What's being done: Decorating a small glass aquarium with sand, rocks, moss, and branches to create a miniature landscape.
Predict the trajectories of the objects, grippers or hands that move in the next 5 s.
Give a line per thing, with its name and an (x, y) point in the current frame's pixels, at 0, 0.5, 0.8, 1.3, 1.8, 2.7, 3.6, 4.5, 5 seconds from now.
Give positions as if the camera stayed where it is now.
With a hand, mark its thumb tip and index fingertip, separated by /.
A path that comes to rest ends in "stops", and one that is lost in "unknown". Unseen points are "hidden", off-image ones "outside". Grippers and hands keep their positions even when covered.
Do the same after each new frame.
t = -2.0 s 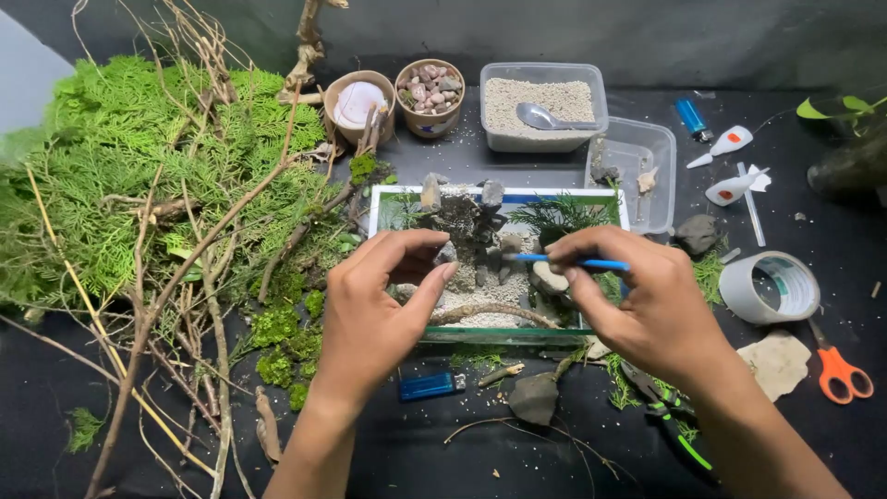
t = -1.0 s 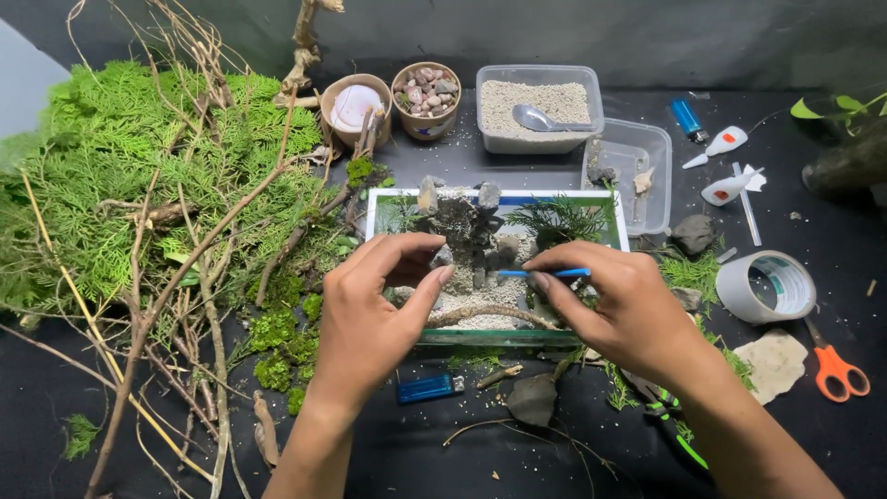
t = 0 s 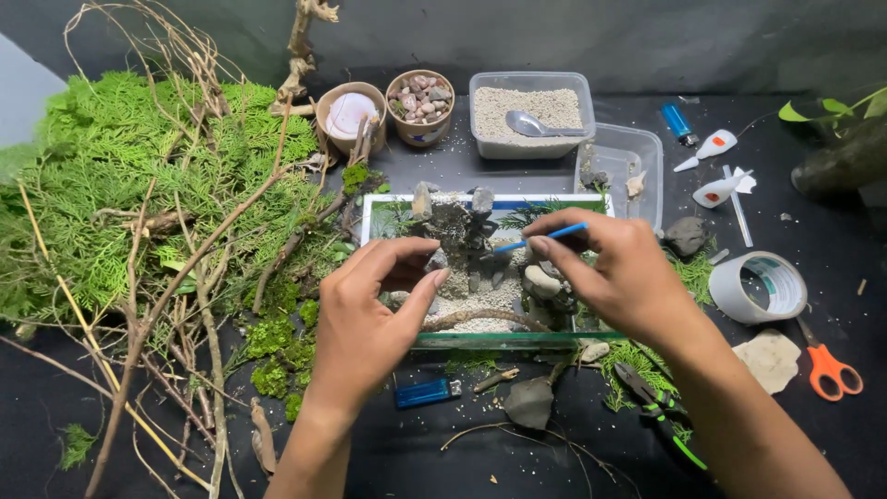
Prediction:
blue paintbrush: (542, 238) (554, 237) (552, 237) (551, 242) (551, 242) (562, 251) (567, 249) (550, 257) (555, 265)
right hand: (534, 250)/(527, 242) (554, 247)/(544, 235) (543, 250)/(536, 234) (538, 257)/(532, 239) (539, 255)/(534, 239) (543, 264)/(539, 247) (556, 262)/(549, 243) (545, 266)/(540, 251) (555, 267)/(541, 262)

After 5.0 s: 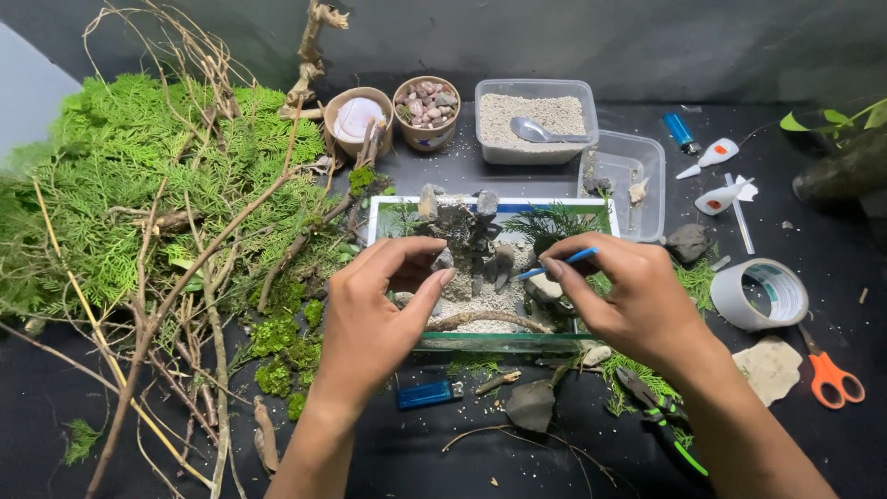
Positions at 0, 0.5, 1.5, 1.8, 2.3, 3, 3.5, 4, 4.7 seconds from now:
blue paintbrush: (557, 265) (716, 378) (539, 455) stops
small gray stone: (443, 261) (443, 260) (426, 254) (439, 258) (433, 256) (434, 255) (439, 258) (462, 262) (485, 263)
left hand: (444, 274)/(443, 249) (449, 275)/(442, 247) (431, 270)/(420, 243) (443, 277)/(434, 243) (436, 274)/(425, 242) (436, 268)/(430, 238) (438, 271)/(438, 240) (456, 282)/(458, 235) (481, 277)/(485, 238)
right hand: (556, 268)/(543, 262) (789, 392)/(764, 378) (572, 464)/(580, 449) (660, 292)/(665, 285) (606, 195)/(607, 175) (599, 186)/(609, 176) (606, 204)/(606, 190) (635, 192)/(642, 176) (578, 299)/(575, 278)

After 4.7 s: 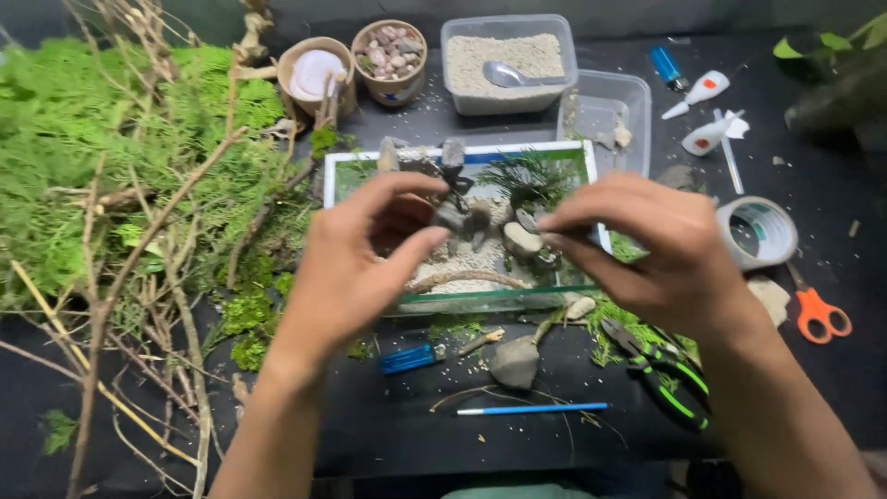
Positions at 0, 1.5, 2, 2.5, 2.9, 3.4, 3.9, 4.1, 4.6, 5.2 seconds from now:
small gray stone: (448, 219) (463, 250) (474, 244) hidden hidden hidden hidden hidden hidden hidden
left hand: (444, 235)/(447, 191) (452, 255)/(420, 253) (397, 222)/(377, 202) (402, 227)/(386, 210) stops
right hand: (550, 251)/(545, 228) (495, 259)/(457, 229) (491, 249)/(485, 243) (483, 234)/(488, 236) (481, 234)/(482, 232) (483, 226)/(486, 229) (483, 231)/(492, 233) (476, 233)/(490, 238) (474, 237)/(491, 243) (483, 233)/(493, 241)

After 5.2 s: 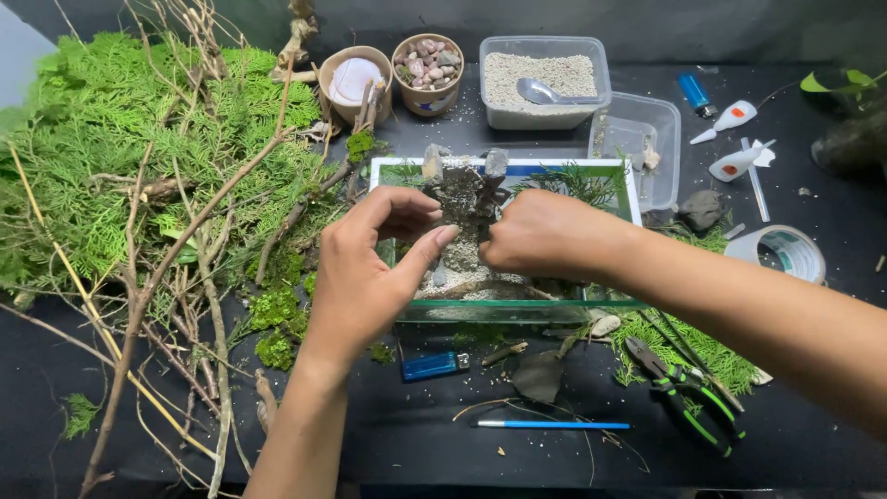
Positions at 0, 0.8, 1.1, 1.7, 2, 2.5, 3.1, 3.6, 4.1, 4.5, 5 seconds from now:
left hand: (452, 231)/(437, 214) (451, 232)/(437, 216) (451, 233)/(437, 216) (453, 232)/(438, 214) (453, 233)/(438, 215) (460, 244)/(470, 229) (443, 258)/(461, 263) (439, 247)/(431, 247) (440, 229)/(438, 235) (439, 228)/(434, 231) (431, 233)/(428, 233)
right hand: (515, 243)/(526, 251) (507, 246)/(521, 256) (528, 228)/(541, 231) (506, 246)/(525, 251) (504, 248)/(528, 251) (679, 243)/(664, 217) (730, 360)/(731, 358) (671, 199)/(669, 175) (640, 160)/(645, 152) (640, 195)/(638, 170) (529, 237)/(513, 229)

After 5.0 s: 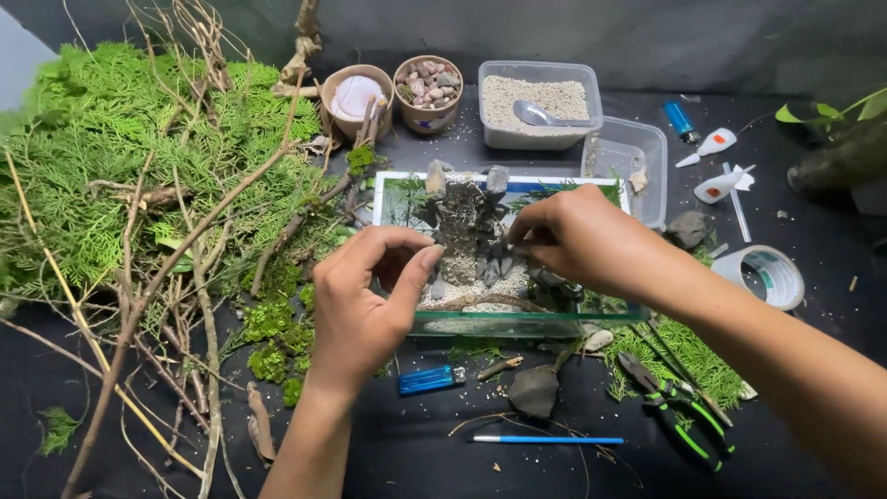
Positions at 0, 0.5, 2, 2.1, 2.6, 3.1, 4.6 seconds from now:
left hand: (435, 246)/(432, 245) (433, 249)/(430, 249) (439, 254)/(436, 254) (439, 254)/(436, 254) (437, 253)/(436, 254) (435, 259)/(435, 263) (373, 365)/(369, 365)
right hand: (526, 252)/(510, 245) (529, 252)/(520, 255) (524, 261)/(525, 269) (523, 264)/(524, 268) (523, 263)/(521, 267) (554, 248)/(530, 235) (663, 359)/(669, 345)

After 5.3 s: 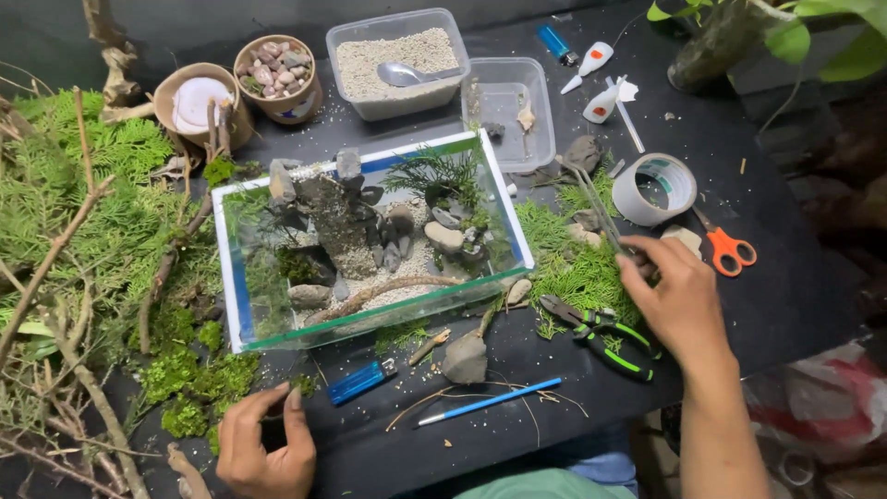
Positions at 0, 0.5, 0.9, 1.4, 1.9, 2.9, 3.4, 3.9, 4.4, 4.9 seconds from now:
long metal tweezers: (607, 225) (613, 270) stops
green cypress sprig: (543, 229) (543, 229) (578, 216) (561, 214) stops
left hand: (292, 387)/(281, 389) (294, 386)/(284, 388) (293, 384)/(283, 386) (292, 386)/(282, 385) (293, 390)/(284, 386) (357, 401)/(343, 378) (269, 430)/(268, 420) (196, 305)/(191, 281) (172, 291)/(167, 278) (17, 318)/(10, 315)
right hand: (622, 261)/(622, 241) (559, 261)/(551, 231) (604, 227)/(594, 209) (631, 197)/(630, 176) (600, 230)/(597, 194) (532, 317)/(528, 289) (534, 324)/(518, 292) (552, 332)/(544, 299) (560, 336)/(551, 305) (568, 326)/(561, 297)

